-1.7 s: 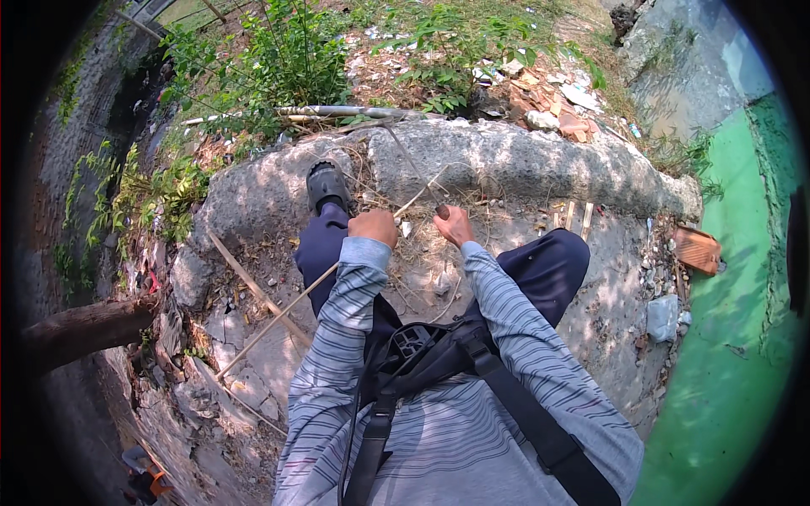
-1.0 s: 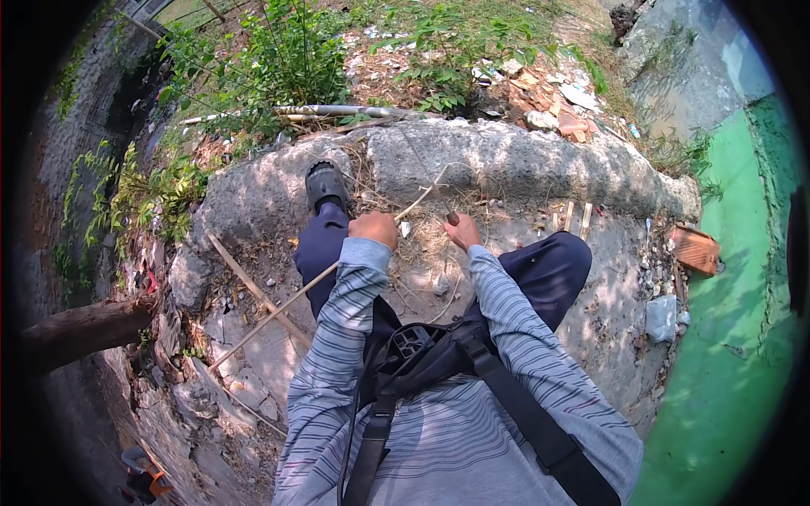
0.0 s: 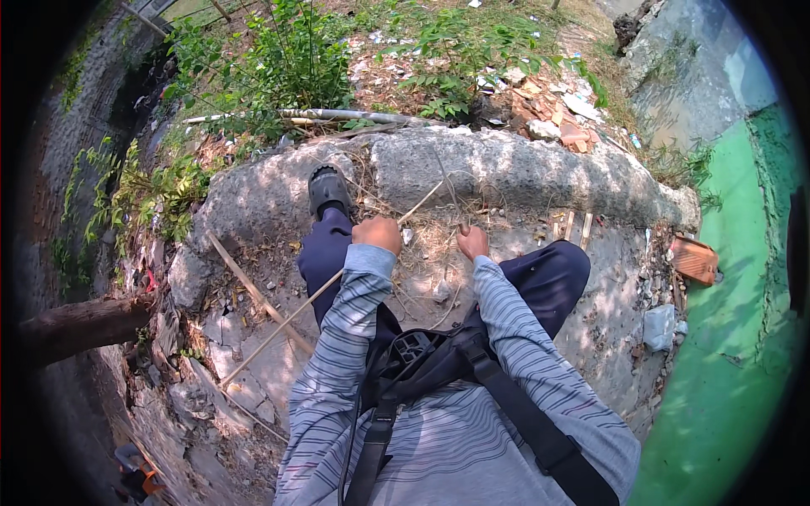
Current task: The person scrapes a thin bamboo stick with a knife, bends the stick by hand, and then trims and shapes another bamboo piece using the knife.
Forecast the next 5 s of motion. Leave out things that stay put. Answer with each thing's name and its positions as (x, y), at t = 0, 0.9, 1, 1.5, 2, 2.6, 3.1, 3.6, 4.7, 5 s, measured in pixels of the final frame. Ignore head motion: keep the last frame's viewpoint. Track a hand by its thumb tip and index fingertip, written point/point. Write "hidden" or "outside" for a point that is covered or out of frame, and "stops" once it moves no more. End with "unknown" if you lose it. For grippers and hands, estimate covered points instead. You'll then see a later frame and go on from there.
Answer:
thin bamboo stick: (334, 278) (335, 280) (336, 280) (319, 278) (314, 316) (342, 328) (343, 305) (283, 275) (392, 45) (400, 81)
large knife with brown handle: (452, 196) (454, 207) (456, 206) (453, 216) (450, 224) (413, 241) stops
left hand: (389, 234)/(385, 234) (389, 237)/(386, 236) (390, 236)/(386, 236) (378, 234)/(374, 232) (304, 343)/(305, 344) (315, 370)/(322, 373) (311, 359)/(316, 364) (271, 354)/(279, 358) (280, 264)/(264, 249) (340, 260)/(326, 250)
right hand: (457, 233)/(461, 234) (462, 240)/(468, 245) (462, 240)/(468, 245) (451, 244)/(455, 248) (447, 264)/(458, 253) (533, 174)/(540, 144) (495, 141)/(492, 144) (501, 141)/(502, 136) (493, 107)/(499, 116) (504, 147)/(503, 154)

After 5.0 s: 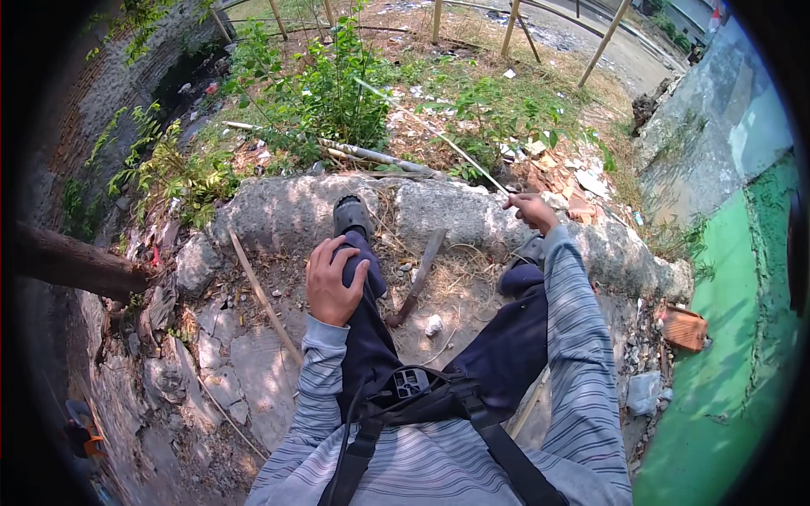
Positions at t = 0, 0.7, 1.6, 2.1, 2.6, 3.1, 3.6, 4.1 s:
thin bamboo stick: (437, 133) (448, 184) (264, 254) (275, 189) (286, 190) (292, 193) (304, 193) (294, 188)
left hand: (365, 264)/(355, 254) (362, 267)/(355, 255) (301, 249)/(307, 235) (308, 192)/(315, 185) (341, 194)/(334, 184) (338, 196)/(331, 187) (338, 197)/(333, 189) (351, 198)/(345, 189)
right hand: (513, 201)/(511, 209) (521, 201)/(521, 204) (430, 229)/(425, 222) (451, 210)/(446, 207) (457, 209)/(459, 206) (460, 204)/(461, 203) (476, 191)/(475, 189) (434, 227)/(437, 209)

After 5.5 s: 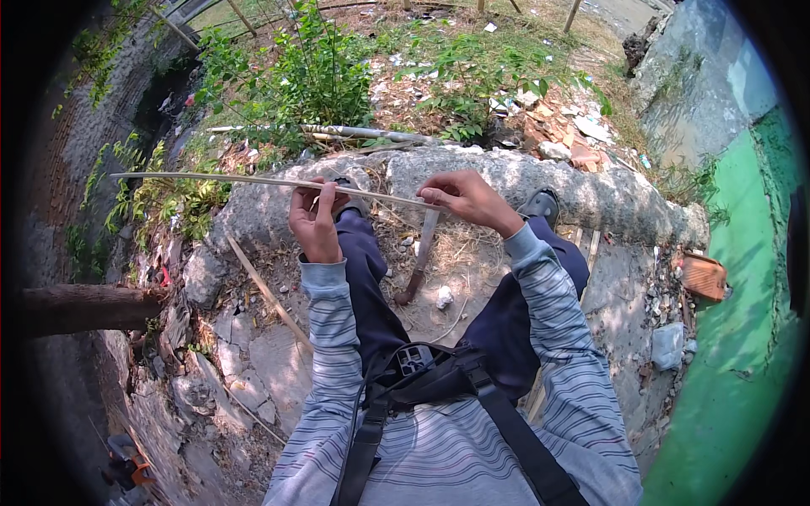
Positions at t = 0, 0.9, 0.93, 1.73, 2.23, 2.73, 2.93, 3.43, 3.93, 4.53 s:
thin bamboo stick: (281, 182) (271, 192) (269, 192) (272, 285) (292, 275) (311, 262) (314, 260) (315, 262) (316, 267) (332, 263)
large knife with brown handle: (421, 257) (421, 257) (421, 257) (421, 257) (421, 257) (421, 257) (424, 247) (422, 252) (434, 248) (444, 244)
left hand: (326, 186)/(323, 178) (325, 190)/(316, 171) (325, 190)/(317, 171) (272, 292)/(270, 283) (291, 307)/(299, 307) (314, 294)/(322, 295) (314, 294)/(322, 296) (313, 299)/(322, 301) (317, 294)/(326, 294) (328, 293)/(339, 295)
right hand: (427, 197)/(424, 192) (430, 191)/(429, 182) (431, 189)/(430, 181) (386, 176)/(382, 167) (434, 252)/(435, 253) (420, 260)/(429, 252) (420, 261)/(429, 252) (421, 265)/(423, 264) (440, 255)/(440, 256) (447, 243)/(444, 234)

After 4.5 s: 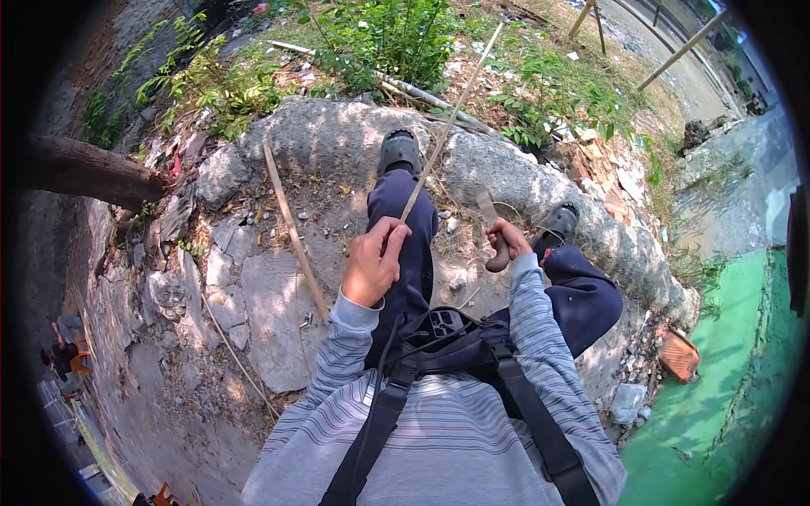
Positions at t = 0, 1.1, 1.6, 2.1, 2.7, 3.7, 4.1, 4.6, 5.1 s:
thin bamboo stick: (411, 202) (485, 176) (488, 191) (490, 189) (470, 196) (498, 191) (497, 191) (508, 197) (499, 198)
large knife with brown handle: (494, 228) (458, 170) (450, 186) (452, 180) (465, 157) (452, 170) (449, 174) (461, 169) (455, 179)
left hand: (398, 230)/(404, 237) (457, 215)/(453, 216) (464, 221)/(467, 214) (461, 225)/(464, 212) (455, 219)/(458, 208) (476, 219)/(475, 227) (474, 220)/(472, 231) (477, 231)/(476, 240) (470, 236)/(465, 242)
right hand: (487, 229)/(485, 220) (500, 228)/(511, 196) (493, 235)/(505, 225) (497, 228)/(504, 223) (494, 223)/(501, 217) stops

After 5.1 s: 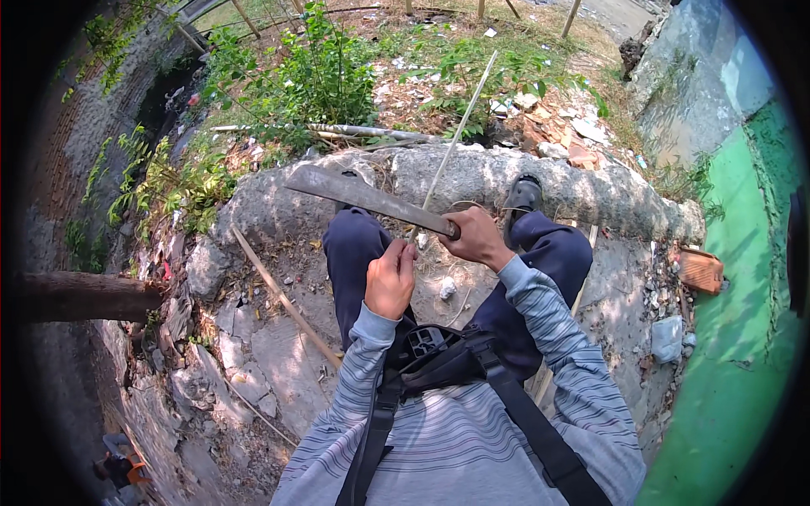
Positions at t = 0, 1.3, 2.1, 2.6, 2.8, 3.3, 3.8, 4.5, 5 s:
thin bamboo stick: (427, 202) (420, 193) (418, 200) (426, 211) (426, 223) (409, 228) (417, 217) (362, 263) (361, 180)
large knife with brown handle: (380, 201) (378, 186) (373, 193) (371, 208) (434, 138) (403, 186) (467, 174) (475, 178) (450, 187)
left hand: (411, 248)/(410, 255) (404, 245)/(404, 249) (405, 248)/(405, 249) (410, 248)/(410, 250) (412, 257)/(412, 260) (399, 246)/(393, 251) (411, 229)/(408, 229) (428, 288)/(390, 237) (349, 160)/(382, 177)
right hand: (444, 232)/(443, 223) (439, 227)/(438, 220) (437, 230)/(436, 226) (437, 229)/(436, 221) (452, 202)/(455, 198) (435, 243)/(446, 236) (442, 212)/(452, 218) (446, 187)/(452, 192) (428, 221)/(433, 228)

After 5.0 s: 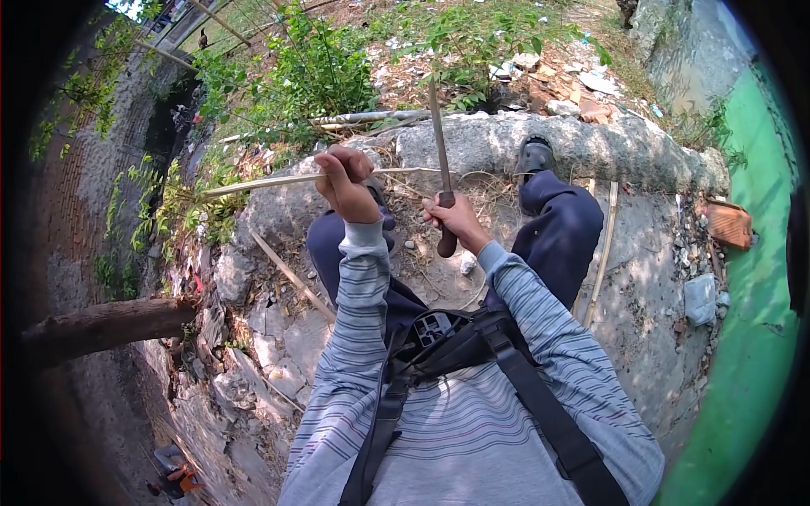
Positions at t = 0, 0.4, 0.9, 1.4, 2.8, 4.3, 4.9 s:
thin bamboo stick: (332, 176) (340, 167) (329, 188) (326, 195) (327, 200) (346, 181) (343, 196)
large knife with brown handle: (443, 162) (427, 173) (415, 175) (400, 171) (423, 174) (430, 161) (414, 168)
left hand: (313, 160)/(353, 168) (311, 150)/(346, 172) (298, 170)/(329, 196) (293, 180)/(323, 204) (303, 183)/(326, 206) (380, 152)/(384, 150) (379, 165)/(380, 162)

